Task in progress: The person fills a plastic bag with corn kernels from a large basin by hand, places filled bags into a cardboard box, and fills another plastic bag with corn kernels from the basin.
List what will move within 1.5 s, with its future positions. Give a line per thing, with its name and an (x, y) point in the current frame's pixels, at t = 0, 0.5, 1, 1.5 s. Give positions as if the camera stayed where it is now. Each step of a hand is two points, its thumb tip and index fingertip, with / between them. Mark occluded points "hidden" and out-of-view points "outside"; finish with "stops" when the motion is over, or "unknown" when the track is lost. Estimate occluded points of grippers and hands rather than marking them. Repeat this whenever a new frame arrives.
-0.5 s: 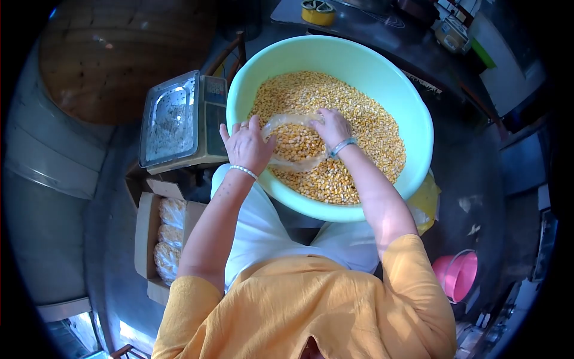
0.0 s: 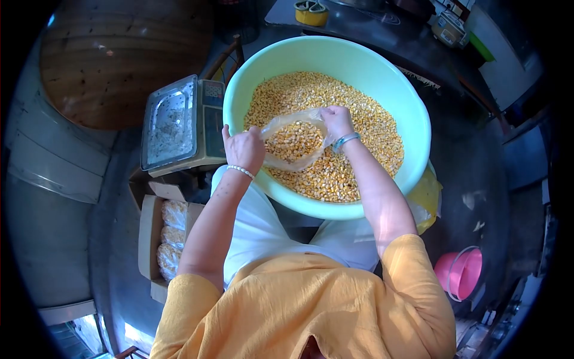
clear plastic bag of corn kernels: (294, 141) (291, 130) (228, 96) (164, 111)
left hand: (256, 140)/(257, 138) (254, 118)/(254, 118) (191, 95)/(196, 98) (146, 121)/(150, 125)
right hand: (318, 111)/(320, 117) (321, 94)/(319, 99) (237, 45)/(240, 51) (165, 73)/(169, 74)

